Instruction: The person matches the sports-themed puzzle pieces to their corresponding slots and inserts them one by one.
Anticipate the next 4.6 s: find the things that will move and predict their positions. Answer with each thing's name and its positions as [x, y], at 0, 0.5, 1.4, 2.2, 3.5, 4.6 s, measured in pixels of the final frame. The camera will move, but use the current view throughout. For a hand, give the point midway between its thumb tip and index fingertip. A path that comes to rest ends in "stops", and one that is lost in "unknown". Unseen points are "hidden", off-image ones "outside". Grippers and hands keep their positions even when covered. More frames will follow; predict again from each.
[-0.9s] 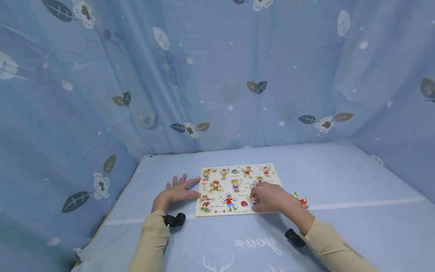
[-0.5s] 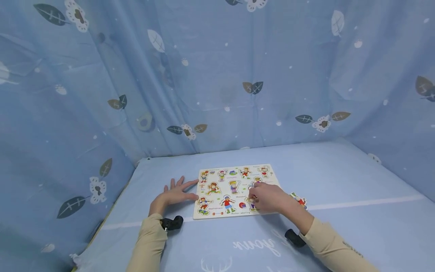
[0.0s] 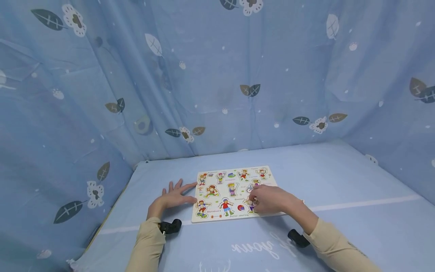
puzzle piece of a child in a red top: [297, 203] [297, 203] [296, 204] [296, 203] [258, 188] [227, 208]
right hand: [252, 207] [261, 195] [295, 202] [295, 203] [256, 196] [223, 203]

